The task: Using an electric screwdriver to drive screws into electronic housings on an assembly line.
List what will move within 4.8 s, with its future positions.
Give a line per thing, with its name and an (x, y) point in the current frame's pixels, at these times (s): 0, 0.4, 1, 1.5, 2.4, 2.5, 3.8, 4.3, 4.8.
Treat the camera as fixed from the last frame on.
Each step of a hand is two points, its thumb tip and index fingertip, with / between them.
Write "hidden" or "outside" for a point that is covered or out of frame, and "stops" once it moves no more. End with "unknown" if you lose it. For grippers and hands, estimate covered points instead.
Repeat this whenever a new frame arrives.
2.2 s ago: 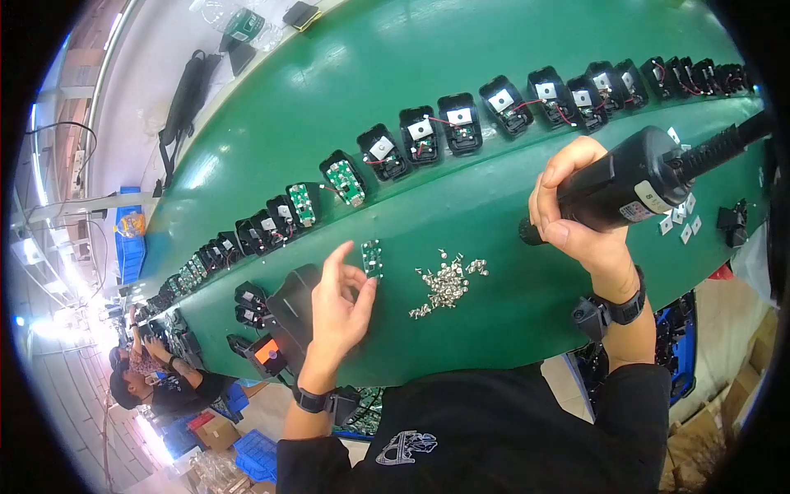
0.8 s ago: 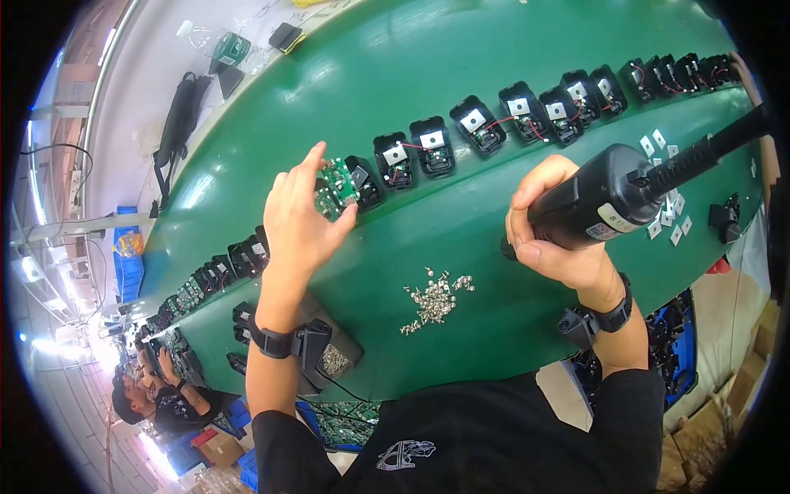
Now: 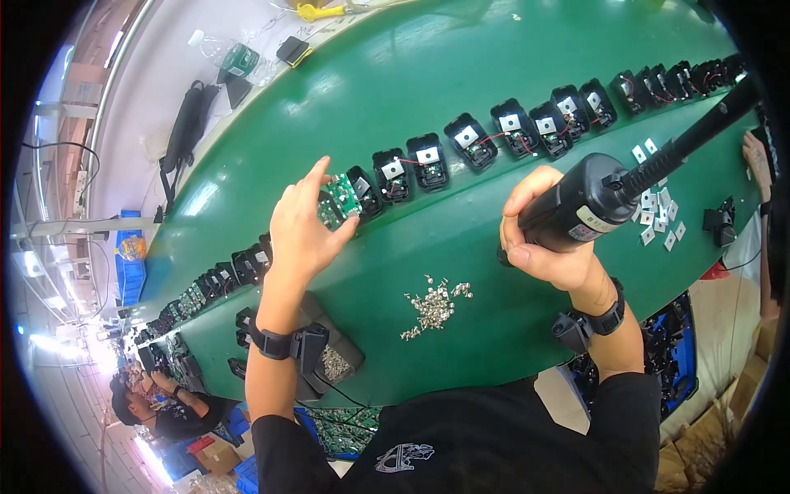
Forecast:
black electric screwdriver: (573, 210) (561, 203) (522, 195) (493, 170) (526, 180) (490, 174) (446, 410) (514, 351) (447, 250)
small silver screw: hidden hidden hidden hidden hidden hidden (403, 330) (387, 285) (362, 206)
left hand: (348, 218)/(327, 161) (350, 219)/(335, 178) (352, 225)/(331, 194) (408, 310)/(393, 301) (405, 304)/(419, 289) (409, 305)/(421, 292) (388, 310)/(401, 326) (376, 294)/(368, 265) (386, 217)/(372, 162)
right hand: (510, 254)/(514, 204) (507, 248)/(511, 199) (485, 242)/(488, 204) (465, 214)/(471, 186) (485, 218)/(490, 179) (453, 209)/(464, 170) (475, 465)/(456, 463) (487, 390)/(540, 356) (434, 273)/(483, 227)

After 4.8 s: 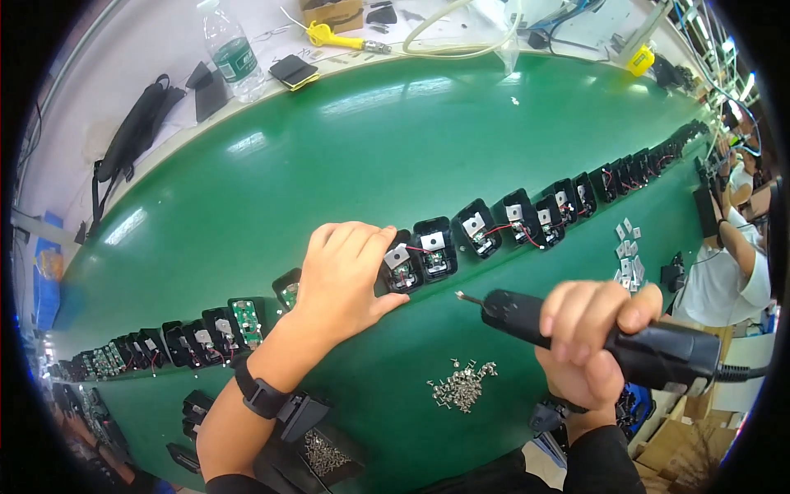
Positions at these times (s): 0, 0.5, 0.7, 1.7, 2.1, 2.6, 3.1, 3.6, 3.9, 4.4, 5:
black electric screwdriver: (599, 337) (531, 279) (527, 289) (444, 264) (518, 292) (619, 290) (622, 348) (638, 403) (631, 411) (641, 344) (534, 245)
small silver screw: hidden hidden hidden hidden hidden hidden hidden (431, 305) (436, 328) hidden hidden
left hand: (392, 295)/(393, 230) (398, 296)/(393, 235) (399, 294)/(395, 234) (385, 289)/(375, 258) (377, 297)/(359, 241) (430, 372)/(445, 358) (442, 356)/(445, 354) (417, 296)/(427, 305) (428, 311)/(436, 325) (468, 363)/(431, 345) (410, 283)/(399, 225)
right hand: (590, 360)/(633, 313) (491, 278)/(533, 231) (484, 289)/(529, 241) (373, 279)/(389, 262) (445, 296)/(475, 266) (576, 294)/(591, 259) (582, 352)/(611, 316) (649, 441)/(682, 377) (644, 451)/(679, 384) (653, 363)/(685, 288) (462, 243)/(485, 199)

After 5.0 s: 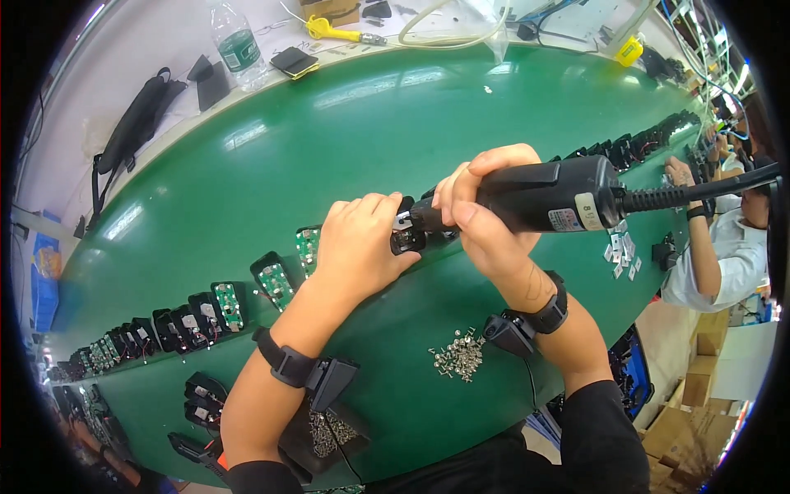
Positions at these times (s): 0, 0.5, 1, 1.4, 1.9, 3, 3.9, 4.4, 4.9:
black electric screwdriver: (525, 199) (515, 209) (478, 217) (494, 241) (562, 264) (555, 261) (612, 382) (602, 372) (606, 375)
left hand: (410, 254)/(398, 198) (409, 252)/(398, 198) (411, 240)/(403, 216) (405, 253)/(402, 214) (371, 336)/(397, 333) (413, 346)/(414, 333) (414, 293)/(421, 265) (424, 296)/(439, 270) (426, 298)/(444, 276)
right hand: (459, 200)/(479, 159) (437, 210)/(461, 173) (407, 237)/(419, 216) (459, 261)/(486, 216) (533, 288)/(550, 256) (526, 309)/(538, 269) (652, 425)/(654, 357) (650, 431)/(654, 359) (652, 436)/(651, 359)

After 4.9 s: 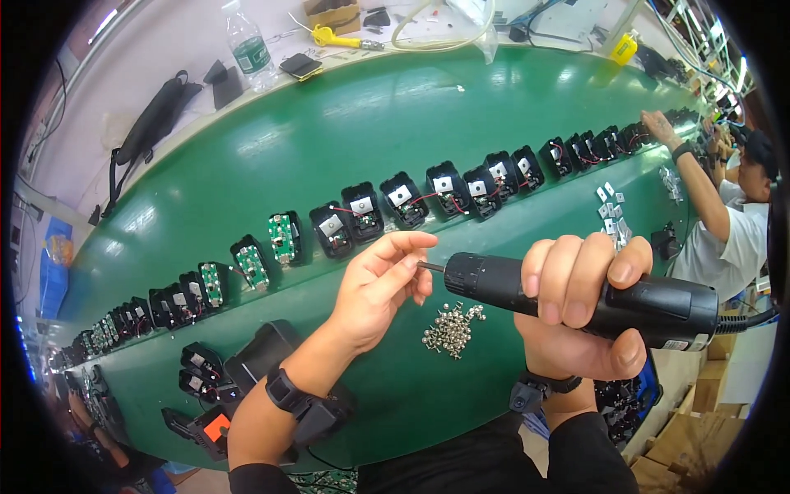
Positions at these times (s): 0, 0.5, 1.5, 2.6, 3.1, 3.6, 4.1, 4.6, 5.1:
black electric screwdriver: (580, 296) (583, 292) (535, 195) (415, 188) (488, 214) (542, 253) (614, 269) (623, 324) (608, 347)
small silver screw: (420, 263) (421, 262) (404, 183) hidden hidden hidden hidden hidden hidden
left hand: (415, 257)/(432, 239) (416, 255)/(433, 237) (408, 229)/(393, 180) (387, 225)/(379, 200) (397, 242)/(396, 199) (438, 333)/(439, 322) (434, 327)/(431, 319) (449, 315)/(449, 309) (443, 293)/(454, 300)
right hand: (648, 369)/(627, 278) (643, 355)/(625, 272) (536, 233)/(538, 164) (374, 202)/(379, 185) (452, 242)/(461, 202) (506, 281)/(516, 248) (564, 303)/(573, 264) (593, 361)/(625, 318) (624, 397)/(664, 358)

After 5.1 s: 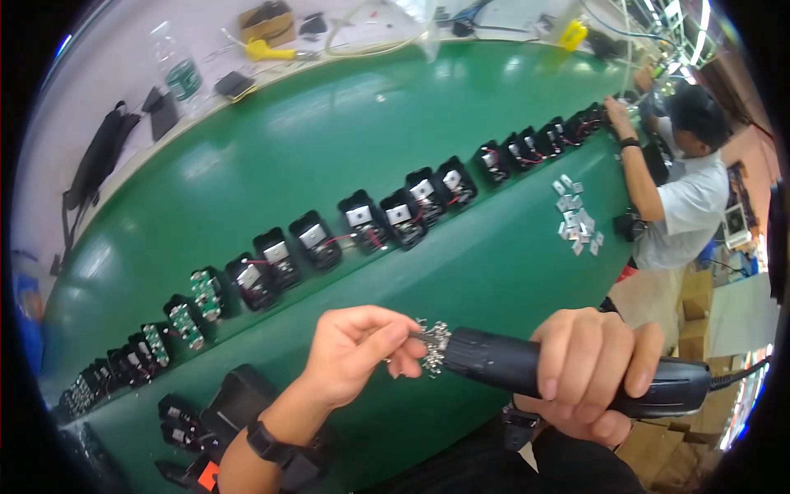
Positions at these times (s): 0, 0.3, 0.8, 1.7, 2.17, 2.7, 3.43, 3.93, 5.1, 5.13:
black electric screwdriver: (574, 373) (552, 364) (452, 196) (426, 219) (553, 252) (577, 338) (580, 332) (589, 331) (561, 261) (560, 261)
small silver screw: (412, 333) (389, 335) hidden hidden hidden hidden hidden hidden hidden hidden
small silver screw: hidden hidden hidden hidden hidden hidden hidden (420, 315) (397, 285) (399, 283)
left hand: (395, 323)/(408, 326) (378, 333)/(397, 330) (365, 262)/(343, 195) (361, 259)/(346, 204) (368, 302)/(367, 242) (360, 319)/(356, 319) (356, 311)/(356, 306) (409, 315)/(416, 308) (394, 275)/(415, 295) (393, 273)/(413, 292)
right hand: (596, 420)/(636, 378) (597, 417)/(637, 357) (414, 203)/(435, 151) (354, 238)/(370, 209) (510, 254)/(538, 208) (561, 370)/(603, 315) (589, 376)/(621, 314) (614, 377)/(644, 316) (602, 304)/(615, 240) (601, 303)/(616, 239)

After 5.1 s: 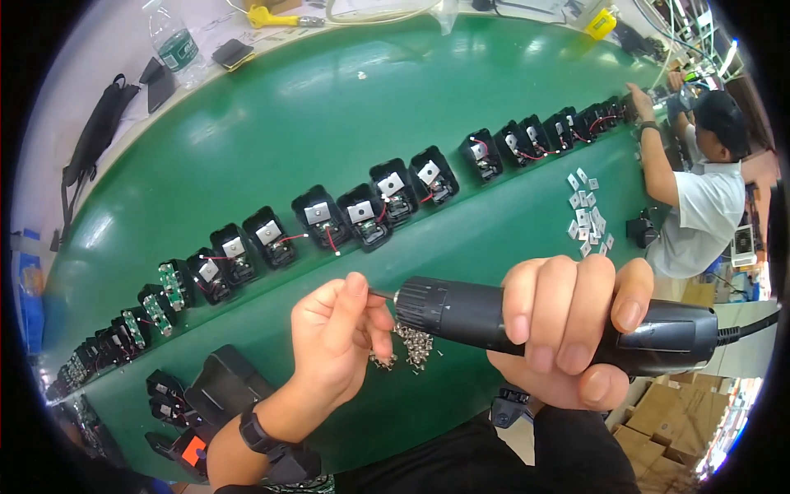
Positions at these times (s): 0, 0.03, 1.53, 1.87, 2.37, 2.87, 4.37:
black electric screwdriver: (555, 324) (554, 322) (575, 299) (574, 292) (506, 218) (477, 197) (564, 255)
small silver screw: (369, 291) (372, 289) (389, 287) (397, 288) (358, 224) (346, 217) hidden
left hand: (366, 279)/(388, 304) (366, 277)/(387, 300) (365, 256)/(403, 287) (370, 253)/(413, 259) (378, 244)/(354, 183) (375, 244)/(360, 187) (395, 439)/(402, 424)
right hand: (590, 394)/(635, 313) (589, 391)/(635, 312) (609, 354)/(630, 273) (605, 339)/(629, 265) (466, 227)/(491, 166) (430, 204)/(451, 147) (504, 267)/(521, 268)

